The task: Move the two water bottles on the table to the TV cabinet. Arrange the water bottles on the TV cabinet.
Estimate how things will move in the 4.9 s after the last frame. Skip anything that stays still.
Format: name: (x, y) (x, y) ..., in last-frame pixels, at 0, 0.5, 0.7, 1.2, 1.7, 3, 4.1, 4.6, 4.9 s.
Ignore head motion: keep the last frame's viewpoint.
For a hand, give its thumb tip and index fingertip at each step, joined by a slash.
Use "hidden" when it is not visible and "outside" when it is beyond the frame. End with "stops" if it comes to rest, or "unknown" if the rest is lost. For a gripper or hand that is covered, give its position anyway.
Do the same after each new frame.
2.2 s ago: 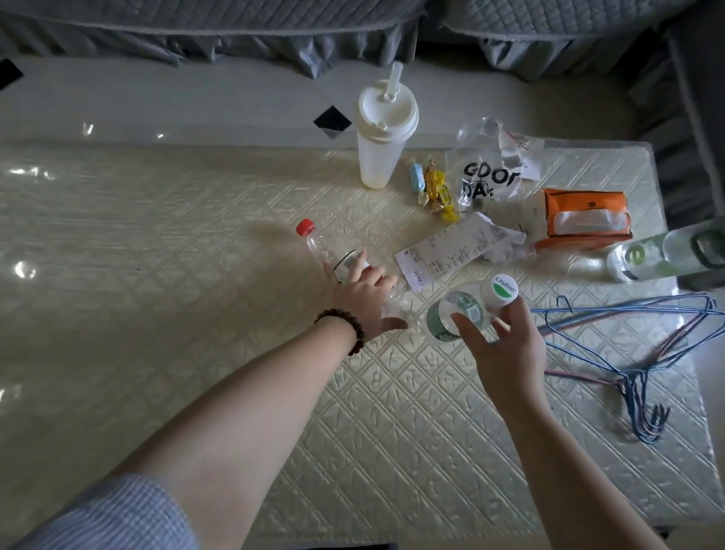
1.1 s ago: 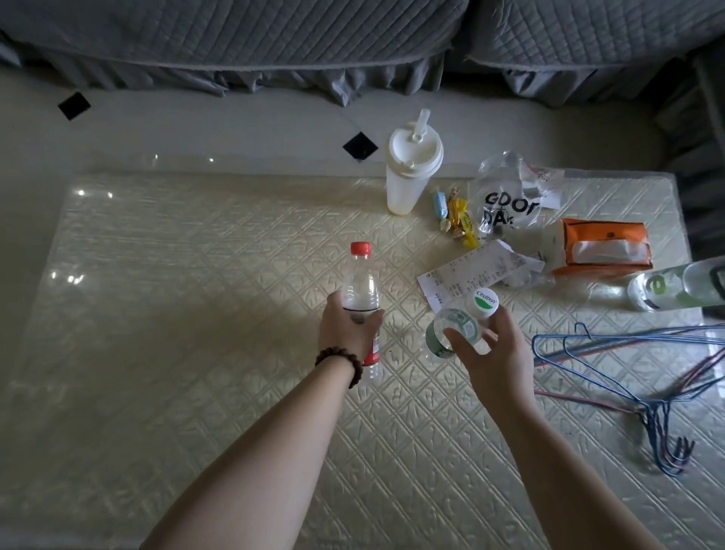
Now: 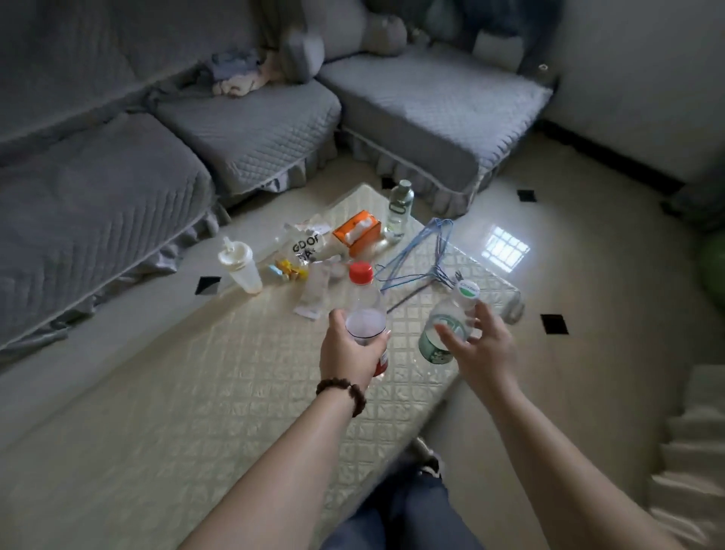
clear bottle with red cap and red label: (366, 320) (620, 381) outside outside outside outside stops
green-label bottle with green-white cap: (446, 325) (724, 463) outside outside outside outside outside stops
left hand: (391, 331)/(356, 312) (663, 418)/(623, 366) outside outside outside outside outside outside outside
right hand: (432, 324)/(459, 304) outside outside outside outside outside outside outside outside

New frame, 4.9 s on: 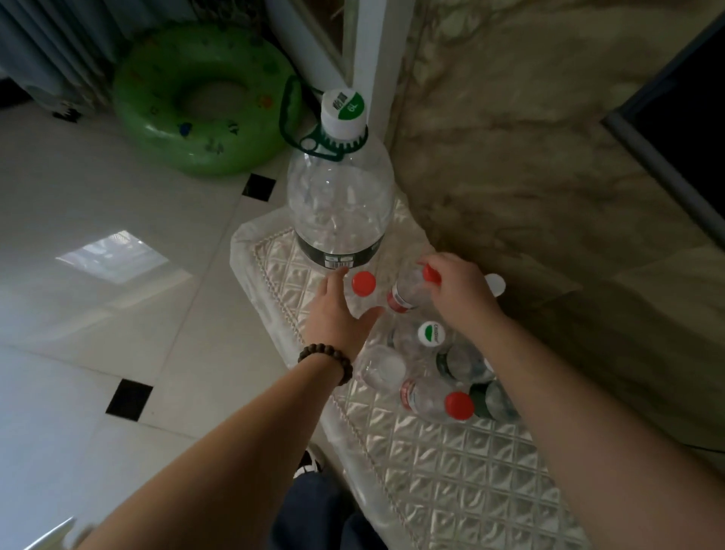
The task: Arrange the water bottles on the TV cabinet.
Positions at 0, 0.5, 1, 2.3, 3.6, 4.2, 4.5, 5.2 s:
clear bottle with red cap and red-blue label: (360, 295) (340, 277) (354, 275) stops
clear bottle with red cap and red-white label: (410, 288) (390, 262) (391, 260) (399, 260) stops
small clear bottle with white cap: (383, 369) (383, 369) (383, 369) (370, 338) (377, 310) stops
green-label bottle with green-white cap: (412, 337) (412, 337) (412, 337) (415, 300) (421, 300) stops
green-label bottle with green-white cap: (462, 363) (462, 363) (462, 363) (462, 363) (470, 357) (447, 347) (390, 356) (398, 348)
white-capped bottle with orange-marked label: (491, 288) (491, 288) (491, 288) (491, 288) (491, 288) (491, 288) (470, 308) (441, 328)
left hand: (381, 305)/(349, 266) (365, 281)/(335, 257) (378, 282)/(334, 249) (392, 344)/(358, 314) (502, 364)/(478, 327) (473, 355)/(462, 324) (416, 364)/(401, 332) (421, 356)/(389, 332)
right hand: (426, 278)/(419, 255) (395, 257)/(399, 231) (389, 254)/(392, 218) (423, 294)/(427, 268) (506, 295)/(506, 260) (483, 307)/(488, 262) (474, 304)/(480, 282) (443, 328)/(447, 308)

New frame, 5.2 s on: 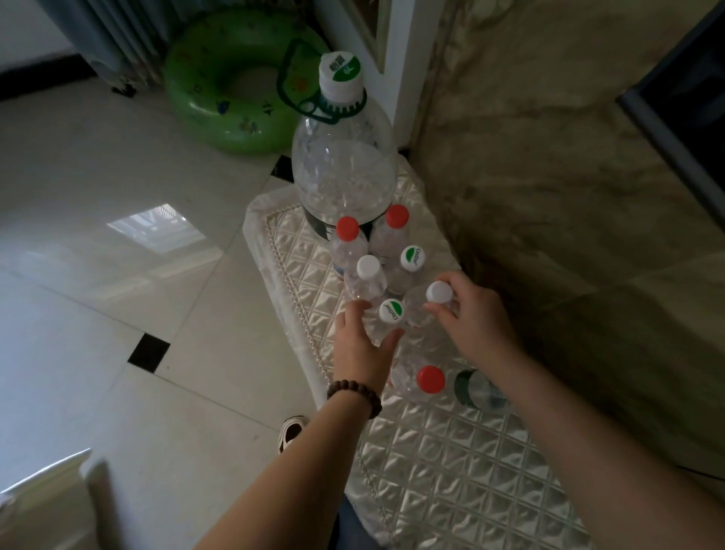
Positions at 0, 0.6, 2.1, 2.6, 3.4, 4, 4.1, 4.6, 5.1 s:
clear bottle with red cap and red label: (412, 379) (412, 379) (395, 358) stops
green-label bottle with green-white cap: (479, 390) (479, 390) (433, 341) stops
left hand: (402, 330)/(373, 304) (384, 342)/(362, 318) (418, 372)/(383, 349) (360, 344)/(344, 322) (356, 313)/(357, 312) (331, 274)/(329, 276) (336, 260)/(338, 264) (336, 238)/(332, 241) (331, 246)/(311, 233)
right hand: (425, 304)/(433, 284) (441, 319)/(456, 282) (436, 344)/(446, 324) (473, 331)/(461, 308) (433, 296)/(414, 300) (421, 241)/(408, 255) (407, 240)/(396, 263) (400, 214)/(389, 215) (413, 217)/(410, 204)

